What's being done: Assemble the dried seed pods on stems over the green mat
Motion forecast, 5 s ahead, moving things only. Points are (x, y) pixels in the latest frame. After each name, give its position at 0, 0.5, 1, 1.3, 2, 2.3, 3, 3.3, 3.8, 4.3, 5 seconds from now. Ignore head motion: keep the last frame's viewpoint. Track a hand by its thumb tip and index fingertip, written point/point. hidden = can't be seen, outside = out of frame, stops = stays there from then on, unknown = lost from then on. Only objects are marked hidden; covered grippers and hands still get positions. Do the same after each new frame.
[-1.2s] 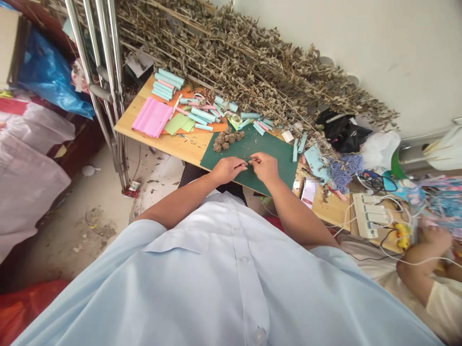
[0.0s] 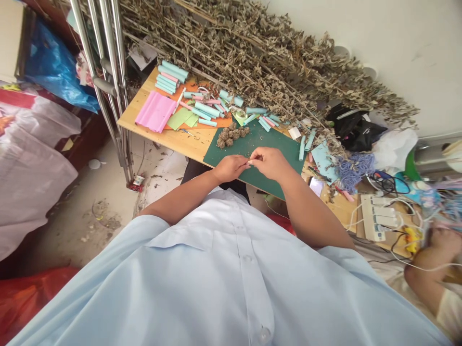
small pink paper tube: (248, 162) (249, 164) (249, 163) (249, 164) (250, 164) (250, 165) (249, 163) (242, 155) (237, 150) (232, 147) (235, 150)
left hand: (251, 166)/(249, 168) (251, 167)/(250, 169) (251, 166)/(247, 170) (250, 166)/(247, 169) (250, 166)/(249, 169) (251, 167)/(249, 170) (250, 167)/(250, 167) (244, 157)/(244, 158) (241, 151)/(240, 152) (236, 147)/(234, 150) (240, 151)/(237, 155)
right hand: (251, 162)/(251, 163) (243, 164)/(253, 163) (247, 165)/(247, 162) (251, 164)/(246, 165) (251, 162)/(253, 163) (246, 164)/(252, 165) (257, 162)/(256, 160) (261, 162)/(261, 157) (241, 166)/(251, 152) (238, 163)/(236, 148) (247, 172)/(249, 157)

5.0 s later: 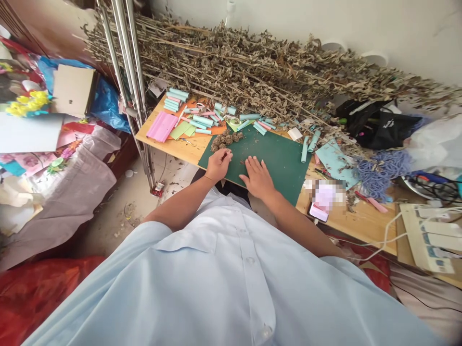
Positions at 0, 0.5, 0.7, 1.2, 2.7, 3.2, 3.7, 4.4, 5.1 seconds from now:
small pink paper tube: (228, 154) (231, 155) (232, 156) (236, 160) stops
left hand: (231, 154)/(231, 158) (233, 155)/(233, 158) (234, 157)/(234, 159) (238, 161)/(239, 161) (240, 164)/(243, 165) (240, 164)/(243, 167) (241, 165)/(243, 167) (240, 163)/(244, 159) (239, 164)/(242, 164)
right hand: (243, 175)/(246, 160) (240, 165)/(242, 161) (242, 162)/(242, 161) (244, 159)/(244, 163) (240, 162)/(241, 164) (234, 164)/(242, 163) (232, 162)/(243, 163) (240, 162)/(240, 159) (238, 163)/(237, 165)

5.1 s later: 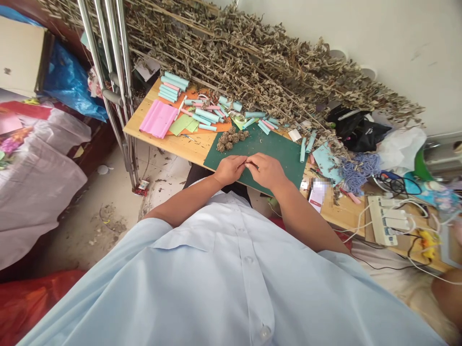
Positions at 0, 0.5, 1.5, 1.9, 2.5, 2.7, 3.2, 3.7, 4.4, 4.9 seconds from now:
right hand: (248, 164)/(245, 165) (248, 164)/(246, 165) (251, 158)/(249, 151) (258, 165)/(254, 159) (246, 162)/(247, 158) (246, 160)/(246, 157) (248, 163)/(247, 153) (248, 162)/(246, 152) (251, 158)/(254, 147) (249, 160)/(245, 152)

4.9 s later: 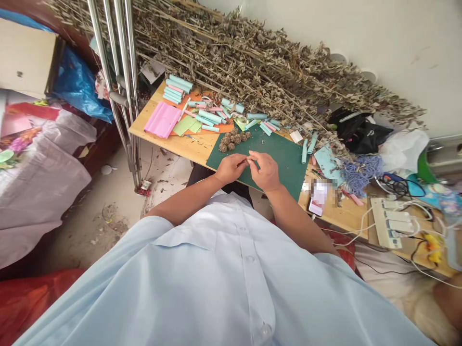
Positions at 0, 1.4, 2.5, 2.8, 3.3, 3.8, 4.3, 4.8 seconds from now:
right hand: (251, 160)/(247, 152) (258, 168)/(256, 160) (250, 163)/(244, 153) (252, 159)/(247, 148) (253, 163)/(251, 154) (248, 165)/(240, 155) (253, 160)/(252, 154) (251, 167)/(245, 159)

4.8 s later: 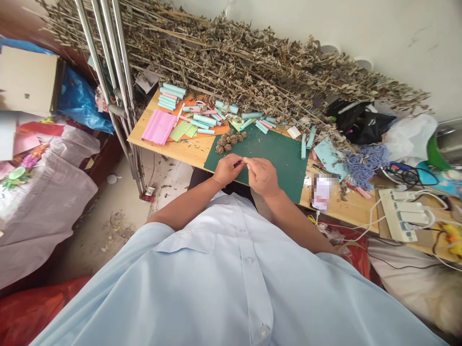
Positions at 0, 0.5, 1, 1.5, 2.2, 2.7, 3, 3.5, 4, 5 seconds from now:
small pink paper tube: (243, 161) (243, 162) (244, 162) (242, 162) (243, 161) (243, 164) (243, 163) (240, 162) (245, 153) (232, 160)
left hand: (244, 163)/(244, 163) (245, 163)/(244, 164) (246, 164)/(244, 164) (246, 162)/(243, 165) (246, 163)/(243, 164) (245, 164)/(243, 164) (244, 164)/(241, 164) (244, 163)/(239, 165) (245, 141)/(242, 153) (235, 163)/(232, 163)
right hand: (249, 167)/(242, 160) (250, 167)/(243, 156) (253, 165)/(244, 163) (250, 162)/(243, 164) (251, 159)/(243, 163) (254, 165)/(255, 167) (251, 162)/(249, 166) (259, 162)/(255, 160) (259, 162)/(259, 164) (254, 158)/(252, 155)

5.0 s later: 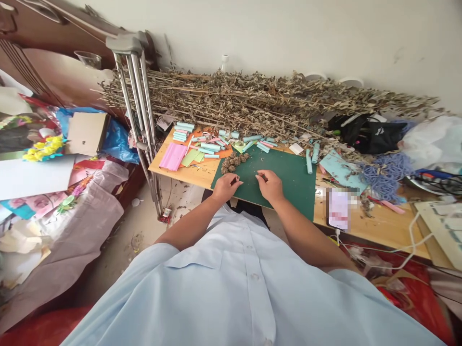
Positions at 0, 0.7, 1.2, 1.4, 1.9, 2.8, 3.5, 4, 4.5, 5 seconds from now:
brown dried seed pod: (245, 157) (244, 159) (268, 182) (269, 185) (262, 187) (263, 191) (257, 188) (260, 188) stops
left hand: (241, 182)/(238, 182) (240, 181)/(237, 181) (235, 188)/(231, 185) (252, 193)/(250, 186) (263, 184)/(258, 182) (262, 186)/(260, 184) (261, 181)/(257, 179) stops
right hand: (258, 176)/(257, 174) (245, 162)/(243, 157) (264, 183)/(265, 177) (263, 188)/(265, 180) (261, 188)/(261, 180) (261, 186)/(260, 186) (266, 177)/(260, 176) (263, 186)/(261, 183) (260, 186)/(259, 188) (262, 185)/(261, 184)

